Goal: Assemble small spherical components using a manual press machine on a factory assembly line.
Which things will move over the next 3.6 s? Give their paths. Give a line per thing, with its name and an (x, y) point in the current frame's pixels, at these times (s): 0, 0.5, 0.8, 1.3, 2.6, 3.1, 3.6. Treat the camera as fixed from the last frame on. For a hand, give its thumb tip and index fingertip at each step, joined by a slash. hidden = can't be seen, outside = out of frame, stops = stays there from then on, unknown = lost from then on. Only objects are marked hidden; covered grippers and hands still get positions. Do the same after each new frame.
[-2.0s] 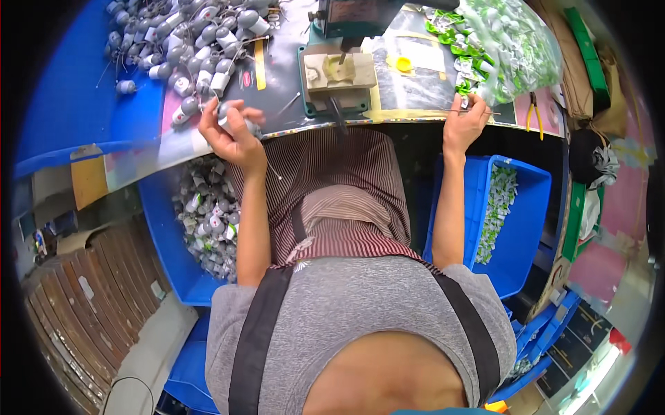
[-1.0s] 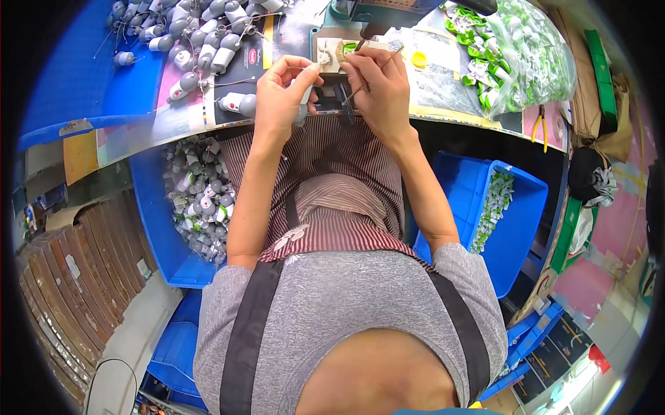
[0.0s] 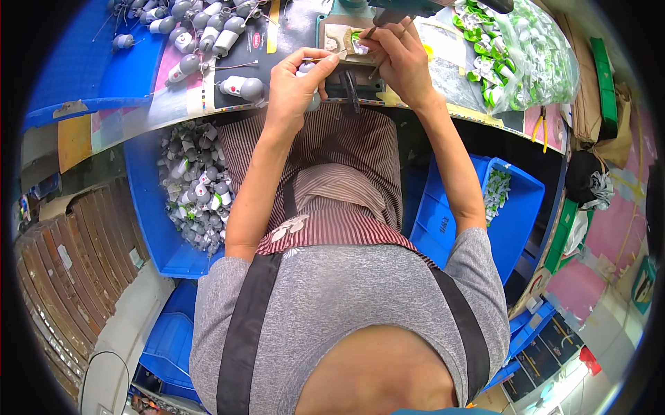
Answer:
grey and white bulb part with wire: (310, 83) (309, 86) (310, 85) (311, 86) (319, 99) (323, 97) (351, 98)
thin stick: (391, 48) (395, 58) (394, 59) (413, 54) hidden (450, 52) (435, 39)
left hand: (336, 59)/(334, 59) (337, 59)/(335, 59) (338, 58)/(336, 59) (337, 59)/(335, 61) (349, 75)/(345, 72) (352, 77)/(348, 75) (368, 88)/(365, 83)
right hand: (367, 42)/(367, 36) (370, 43)/(371, 36) (371, 43)/(370, 37) (383, 49)/(382, 38) (448, 67)/(431, 66) (441, 42)/(435, 47) (429, 28)/(416, 37)

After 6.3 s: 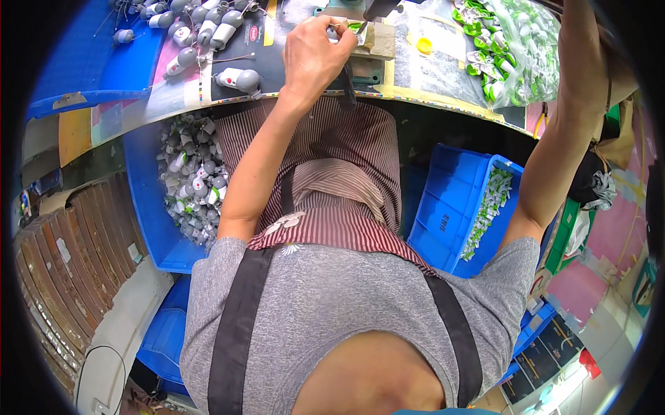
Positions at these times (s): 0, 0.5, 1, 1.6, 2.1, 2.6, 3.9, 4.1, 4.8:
grey and white bulb part with wire: (332, 35) (331, 33) (329, 32) (338, 33) (337, 33) (328, 55) (271, 34) stops
grey and white bulb part with wire: (238, 79) (238, 79) (238, 79) (238, 79) (238, 79) (238, 79) (283, 91) (303, 87) (305, 65)
thin stick: hidden (592, 101) (621, 97) (532, 102) hidden hidden (473, 66) (485, 78) (434, 45)
metal press lever with red knob: hidden (622, 92) (565, 99) (501, 114) (540, 116) hidden hidden hidden hidden
left hand: (349, 32)/(339, 32) (349, 32)/(341, 33) (346, 31)/(339, 31) (353, 29)/(343, 26) (350, 30)/(343, 25) (347, 44)/(343, 46) (274, 53)/(297, 53) (311, 49)/(307, 50) (334, 41)/(331, 42)

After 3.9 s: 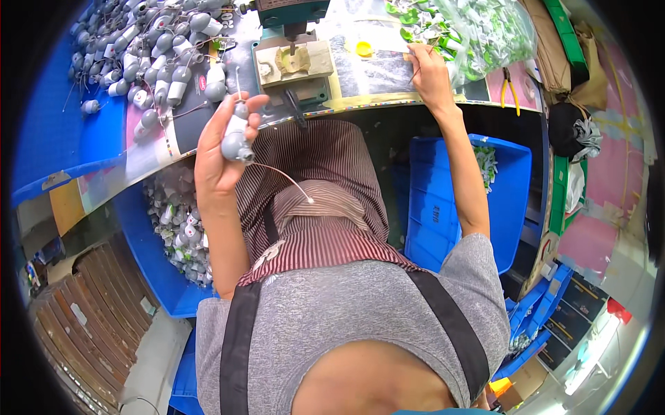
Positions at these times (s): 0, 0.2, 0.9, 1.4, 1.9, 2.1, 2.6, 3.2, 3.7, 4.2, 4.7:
grey and white bulb part with wire: (236, 135) (254, 126) (252, 104) (264, 93) (267, 89) (269, 87) (272, 82) (266, 72) (268, 74) (269, 71) (231, 73)
green and white plastic piece: hidden hidden (289, 60) (289, 60) (289, 60) (289, 60) (289, 60) (289, 60) (289, 60) (288, 58) (237, 49)
thin stick: (418, 54) (429, 63) (367, 47) (392, 42) (339, 42) (324, 41) hidden hidden (426, 48) hidden hidden
metal press lever with red knob: hidden hidden hidden hidden hidden hidden hidden outside (404, 90) hidden hidden
left hand: (220, 101)/(241, 95) (253, 88)/(251, 88) (271, 74)/(271, 75) (286, 77)/(283, 78) (310, 95)/(307, 91) (309, 98)/(307, 94) (292, 70)/(286, 67) (284, 58)/(280, 56) (284, 59)/(280, 59) (283, 61)/(278, 59) (240, 59)/(228, 55)
right hand: (406, 57)/(405, 46) (404, 49)/(401, 36) (362, 36)/(347, 45) (376, 31)/(374, 43) (334, 28)/(323, 49) (315, 32)/(311, 55) outside outside (363, 36)/(369, 30) unknown

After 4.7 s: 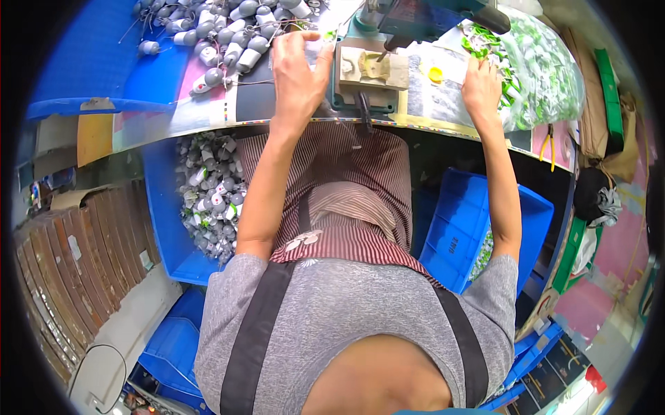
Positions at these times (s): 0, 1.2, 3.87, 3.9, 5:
grey and white bulb part with wire: (310, 57) hidden (312, 72) stops
grey and white bulb part with wire: hidden (314, 102) (348, 68) stops
thin stick: hidden (393, 83) hidden hidden (543, 78)
metal press lever with red knob: hidden hidden (587, 129) (575, 135) (510, 143)
left hand: (324, 47)/(312, 39) (332, 66)/(335, 63) (367, 62)/(360, 60) stops
right hand: (471, 73)/(473, 63) (367, 70)/(375, 67) (520, 9)/(515, 46) (520, 15)/(516, 52) (493, 47)/(502, 76)

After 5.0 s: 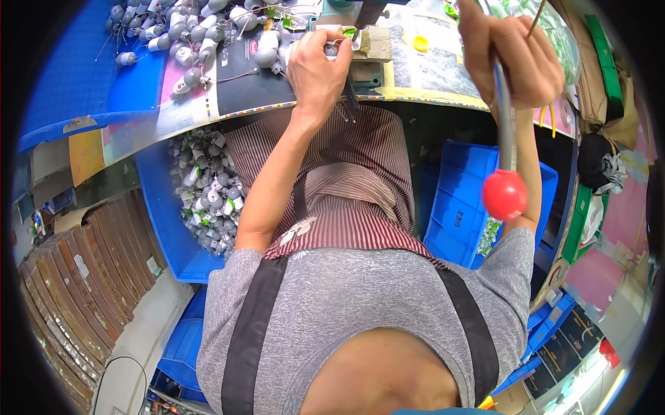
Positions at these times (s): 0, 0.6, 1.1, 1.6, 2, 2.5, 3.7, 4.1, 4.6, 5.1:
grey and white bulb part with wire: (330, 49) (327, 49) (296, 64) stops
grey and white bulb part with wire: hidden hidden hidden hidden (213, 43) (306, 72) (340, 82) (333, 70) (323, 54) (323, 47)
green and white plastic piece: (351, 36) (351, 36) (276, 22) hidden hidden hidden hidden hidden hidden hidden
thin stick: (530, 31) hidden hidden hidden hidden (365, 70) (420, 31) (380, 30) (409, 33) (449, 39)
left hand: (345, 40)/(335, 38) (343, 40)/(335, 38) (286, 28)/(279, 28) (249, 17)/(237, 16) (208, 31)/(228, 20) (315, 46)/(322, 38) (360, 74)/(356, 67) (360, 83)/(360, 76) (340, 50)/(334, 49) (341, 40)/(337, 38)

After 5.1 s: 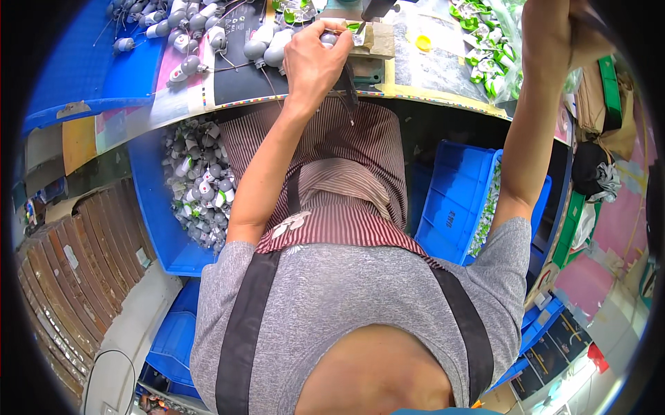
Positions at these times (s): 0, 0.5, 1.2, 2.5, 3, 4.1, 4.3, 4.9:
grey and white bulb part with wire: hidden hidden hidden (192, 46) (261, 57) (309, 63) (326, 66) hidden
thin stick: (459, 41) (514, 63) hidden hidden (396, 68) (449, 40) (457, 38) (389, 18)
left hand: (348, 34)/(343, 32) (352, 34)/(345, 30) (352, 32)/(345, 29) (210, 58)/(194, 48) (228, 36)/(269, 16) (339, 57)/(335, 58) (352, 61)/(346, 56) (362, 76)/(360, 71)

